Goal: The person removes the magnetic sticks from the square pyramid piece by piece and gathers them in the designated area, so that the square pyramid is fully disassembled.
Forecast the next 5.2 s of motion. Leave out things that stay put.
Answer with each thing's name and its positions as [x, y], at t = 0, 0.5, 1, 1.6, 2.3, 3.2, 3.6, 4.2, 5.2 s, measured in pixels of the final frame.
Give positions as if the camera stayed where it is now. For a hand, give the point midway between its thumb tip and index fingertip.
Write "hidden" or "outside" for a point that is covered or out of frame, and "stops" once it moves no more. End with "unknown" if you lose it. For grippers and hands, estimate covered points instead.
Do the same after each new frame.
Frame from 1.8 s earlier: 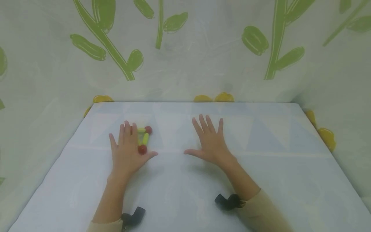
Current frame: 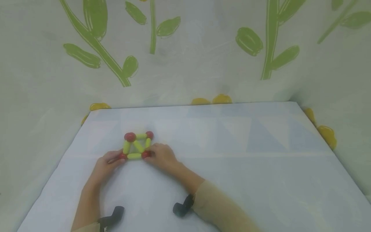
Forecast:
square frame of magnetic sticks and balls: [137, 146] [143, 146] [150, 145] [162, 144] [178, 146] [202, 153] [206, 156] [206, 157] [208, 158]
red magnetic ball: [131, 137] [137, 136] [146, 135] [159, 134] [176, 135] [202, 142] [207, 145] [207, 146] [211, 145]
yellow-green magnetic stick: [139, 146] [145, 145] [153, 144] [166, 144] [182, 145] [209, 152] [214, 156] [215, 159] [217, 158]
yellow-green magnetic stick: [126, 147] [132, 147] [141, 145] [153, 144] [170, 145] [196, 152] [201, 156] [201, 155] [200, 161]
yellow-green magnetic stick: hidden hidden hidden hidden [171, 135] [195, 141] [199, 144] [199, 145] [202, 145]
yellow-green magnetic stick: [141, 136] [146, 135] [154, 134] [167, 134] [183, 135] [209, 141] [214, 144] hidden hidden
left hand: [122, 155] [128, 156] [137, 155] [149, 153] [165, 155] [190, 162] [196, 165] [202, 157] [199, 161]
right hand: [143, 156] [150, 155] [158, 154] [171, 153] [187, 155] [214, 163] [219, 168] [210, 149] [207, 146]

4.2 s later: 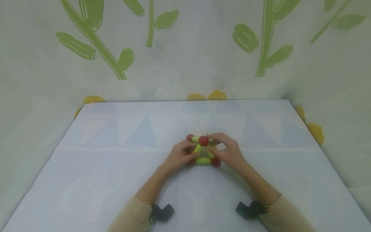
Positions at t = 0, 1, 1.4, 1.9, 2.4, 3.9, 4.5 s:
square frame of magnetic sticks and balls: [203, 151] [205, 152] [203, 158] [205, 158] [208, 156] [206, 163] [205, 161]
red magnetic ball: [203, 140] [206, 140] [203, 146] [205, 147] [213, 136] [214, 135] [220, 131]
yellow-green magnetic stick: [210, 153] [213, 152] [212, 149] [212, 147] [213, 145] [214, 144] [217, 140]
yellow-green magnetic stick: [197, 150] [196, 155] [198, 165] [209, 167] [217, 165] [222, 167] [221, 165]
yellow-green magnetic stick: [195, 139] [198, 140] [195, 147] [196, 151] [196, 153] [196, 169] [195, 166]
yellow-green magnetic stick: hidden hidden hidden hidden [205, 138] [195, 144] [193, 141]
left hand: [198, 152] [194, 155] [194, 149] [197, 152] [196, 155] [196, 148] [194, 144]
right hand: [206, 144] [203, 140] [199, 148] [200, 149] [209, 137] [210, 136] [219, 131]

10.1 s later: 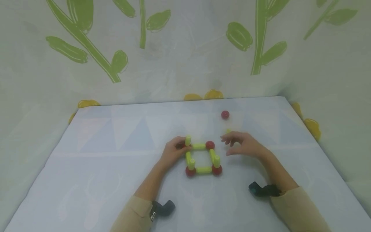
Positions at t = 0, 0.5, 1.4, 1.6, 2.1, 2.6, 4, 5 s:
square frame of magnetic sticks and balls: [201, 159] [200, 156] [208, 150] [208, 150] [209, 151] [208, 151] [201, 143] [200, 143]
yellow-green magnetic stick: [217, 161] [217, 156] [223, 136] [224, 136] [230, 128] [244, 125] [244, 133] [249, 133]
yellow-green magnetic stick: [191, 163] [193, 162] [217, 156] [217, 156] [217, 157] [215, 156] [208, 149] [209, 148]
yellow-green magnetic stick: [188, 140] [186, 139] [192, 149] [192, 149] [192, 149] [191, 149] [184, 141] [184, 141]
left hand: [190, 145] [188, 144] [192, 156] [192, 156] [193, 156] [192, 156] [185, 148] [186, 148]
right hand: [223, 146] [215, 162] [221, 139] [221, 138] [228, 128] [242, 124] [239, 133] [243, 127]

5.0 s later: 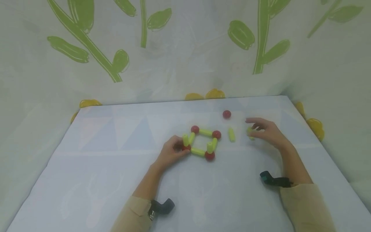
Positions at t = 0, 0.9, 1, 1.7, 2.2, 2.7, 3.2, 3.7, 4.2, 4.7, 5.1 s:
yellow-green magnetic stick: [210, 148] [217, 150] [217, 152] [218, 149] [223, 144] [231, 132] [245, 126] [267, 127] [266, 132] stops
yellow-green magnetic stick: [185, 140] [192, 150] [191, 151] [192, 154] [197, 155] [198, 155] stops
left hand: [187, 148] [191, 156] [190, 154] [192, 152] [190, 149] stops
right hand: [245, 127] [212, 156] [212, 157] [213, 154] [217, 145] [227, 133] [242, 126] [266, 126] [265, 133] [269, 131] [259, 131]

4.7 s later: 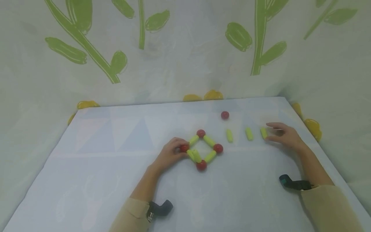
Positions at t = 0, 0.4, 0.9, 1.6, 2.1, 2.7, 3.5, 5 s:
yellow-green magnetic stick: [197, 156] [199, 154] [199, 154] [202, 153] [203, 152] [204, 150] [208, 144] [236, 132]
right hand: [267, 132] [257, 132] [211, 146] [197, 154] [199, 155] [200, 151] [203, 143] [234, 131]

